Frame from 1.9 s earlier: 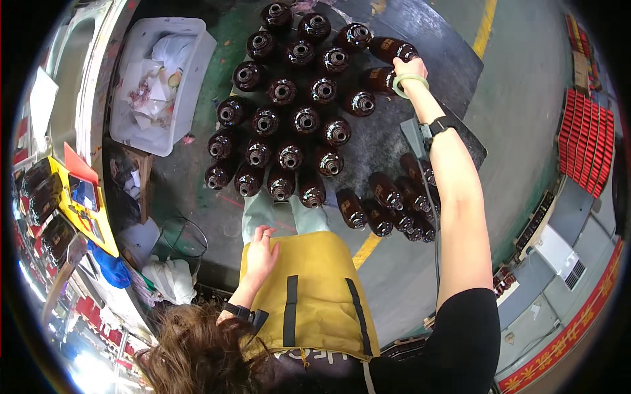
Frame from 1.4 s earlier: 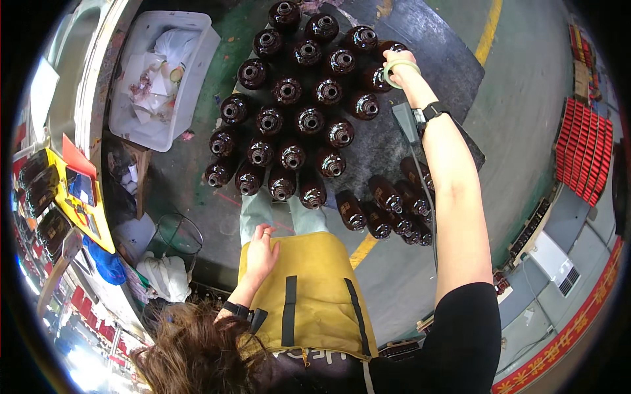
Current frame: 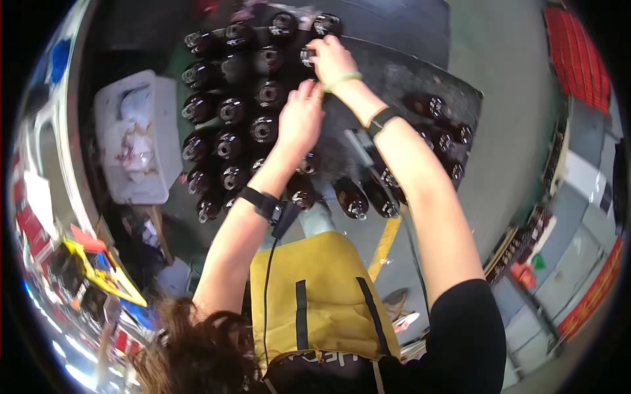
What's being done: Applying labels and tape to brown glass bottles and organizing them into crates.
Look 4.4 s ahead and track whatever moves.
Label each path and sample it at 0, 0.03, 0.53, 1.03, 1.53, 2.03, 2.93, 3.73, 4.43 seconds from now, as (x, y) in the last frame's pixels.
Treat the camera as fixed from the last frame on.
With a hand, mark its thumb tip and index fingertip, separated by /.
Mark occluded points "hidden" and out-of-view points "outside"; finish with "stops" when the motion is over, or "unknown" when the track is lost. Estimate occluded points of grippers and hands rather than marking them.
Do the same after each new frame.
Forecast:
pair of brown glass bottles: (317, 41) (322, 40) (314, 39) (324, 58) (324, 58) hidden hidden hidden hidden
brown glass bottle with gold label: hidden hidden hidden hidden hidden hidden hidden (30, 235) (61, 272)
left hand: (322, 116)/(322, 90) (322, 109)/(322, 85) (310, 102)/(307, 97) (288, 217)/(283, 203) (203, 322)/(196, 316) (157, 342)/(151, 341) (148, 337)/(137, 331) unknown
right hand: (317, 58)/(317, 47) (317, 55)/(315, 47) (300, 56)/(302, 54) (364, 179)/(358, 167) (240, 283)/(229, 281) (114, 324)/(106, 322) unknown

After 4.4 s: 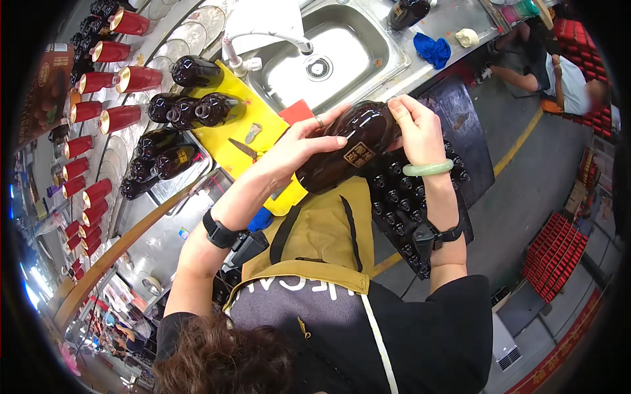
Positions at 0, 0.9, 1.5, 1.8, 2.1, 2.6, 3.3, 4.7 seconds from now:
brown glass bottle with gold label: (347, 148) (320, 167) (325, 182) (326, 186) (326, 192) (350, 193) (373, 132) (420, 40)
left hand: (345, 143)/(350, 110) (294, 131)/(279, 109) (296, 166)/(341, 169) (299, 170)/(326, 169) (321, 194)/(324, 161) (345, 226)/(343, 169) (314, 174)/(294, 132) (203, 111)/(183, 102)
right hand: (392, 101)/(391, 112) (367, 122)/(366, 141) (370, 111)/(347, 126) (359, 116)/(357, 126) (353, 134)/(362, 145) (371, 163)/(374, 150) (380, 104)/(385, 87) (423, 9)/(430, 2)

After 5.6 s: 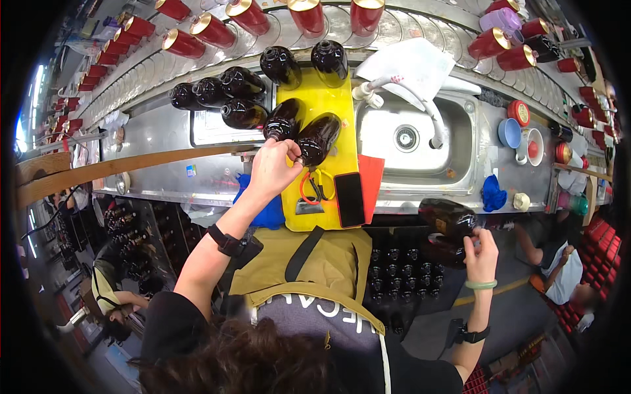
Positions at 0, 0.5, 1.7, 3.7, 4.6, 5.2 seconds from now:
brown glass bottle with gold label: (447, 225) (430, 217) (402, 222) hidden hidden hidden
bunch of three brown glass bottles: (301, 130) (292, 107) (296, 94) (236, 283) (219, 273) (215, 250)
bunch of three brown glass bottles: hidden hidden hidden (334, 89) (333, 89) (374, 309)
left hand: (296, 163)/(295, 156) (293, 125)/(279, 72) (295, 101)/(288, 97) (228, 313)/(211, 291) (212, 302)/(194, 281) (203, 276)/(197, 246)
right hand: (467, 240)/(473, 234) (449, 233)/(454, 228) (426, 227)/(435, 222) (315, 58)/(316, 54) (328, 63)/(337, 60) (403, 322)/(408, 319)

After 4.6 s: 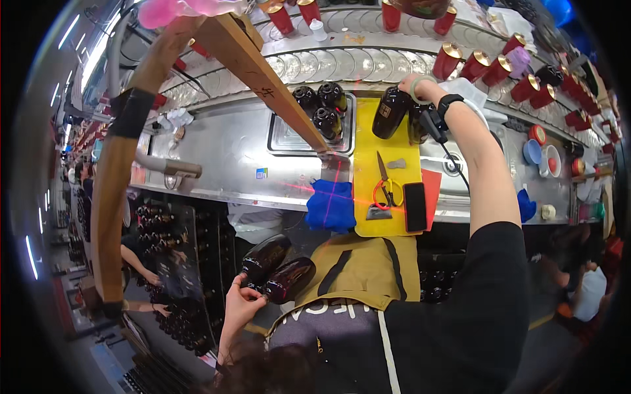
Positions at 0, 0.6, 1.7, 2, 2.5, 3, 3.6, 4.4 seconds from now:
bunch of three brown glass bottles: (276, 270) (277, 246) (362, 329) (374, 331) (364, 345) (367, 344) (390, 350) (413, 354)
bunch of three brown glass bottles: (402, 113) (452, 282) (373, 392) outside (432, 370) (447, 329) (452, 327) (451, 337)
left hand: (264, 298)/(245, 274) (261, 268)/(260, 238) (339, 333)/(359, 311) (350, 336)/(373, 318) (343, 354)/(361, 338) (348, 356)/(362, 341) (373, 365)/(384, 350) (402, 364)/(414, 351)
right hand: (401, 91)/(406, 91) (481, 285)/(484, 284) outside outside (427, 377)/(429, 375) (444, 333)/(446, 330) (445, 330)/(448, 328) (449, 343)/(453, 340)

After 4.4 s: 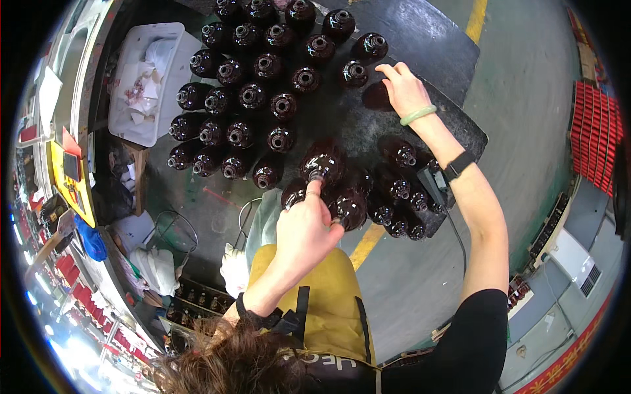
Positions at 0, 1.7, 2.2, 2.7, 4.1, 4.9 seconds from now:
bunch of three brown glass bottles: (325, 187) (340, 120) (335, 122) (334, 132) (320, 137) (324, 130)
bunch of three brown glass bottles: (369, 73) (379, 62) (367, 68) (367, 68) (367, 68) hidden
brown glass bottle: hidden hidden hidden hidden (309, 203) (299, 189)
left hand: (332, 226)/(317, 182) (353, 136)/(333, 99) (352, 144)/(331, 104) (336, 156)/(332, 143) (316, 224)/(317, 214) (294, 204)/(299, 196)
right hand: (386, 81)/(381, 69) (394, 53)/(395, 51) (374, 96)/(378, 90) (361, 142)/(359, 133) (305, 169)/(312, 163) (342, 206)/(346, 197)

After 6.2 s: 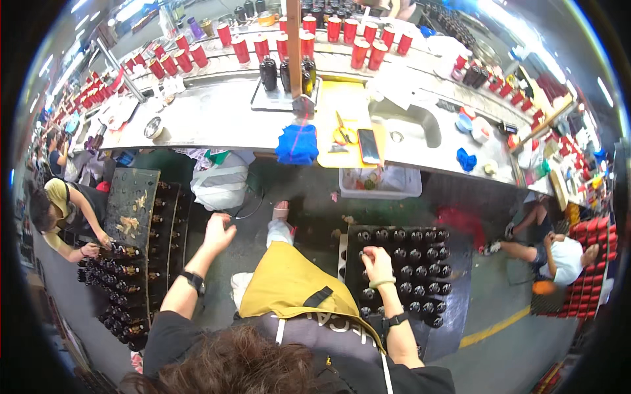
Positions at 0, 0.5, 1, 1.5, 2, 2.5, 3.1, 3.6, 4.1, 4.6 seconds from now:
pair of brown glass bottles: (277, 75) (268, 68) (267, 73) (271, 73) (270, 75) (264, 79) (253, 77) (300, 149) (432, 285) (426, 343)
pair of brown glass bottles: (308, 77) (308, 77) (302, 84) (302, 88) (305, 89) (299, 92) (382, 88) (362, 304) (310, 358) (330, 369)
left hand: (234, 229)/(228, 219) (270, 72)/(261, 68) (289, 68)/(277, 64) (289, 68)/(285, 66) (282, 73)/(278, 71) (271, 80)/(266, 80) (243, 66)/(240, 64) (283, 135)/(282, 131) (423, 263)/(427, 259) (428, 337)/(432, 336)
right hand: (363, 256)/(366, 250) (324, 78)/(322, 72) (308, 79)/(299, 70) (302, 85)/(295, 80) (312, 85)/(305, 86) (301, 85)/(301, 83) (384, 77)/(387, 78) (361, 309)/(365, 312) (300, 370)/(302, 372) (312, 379)/(314, 382)

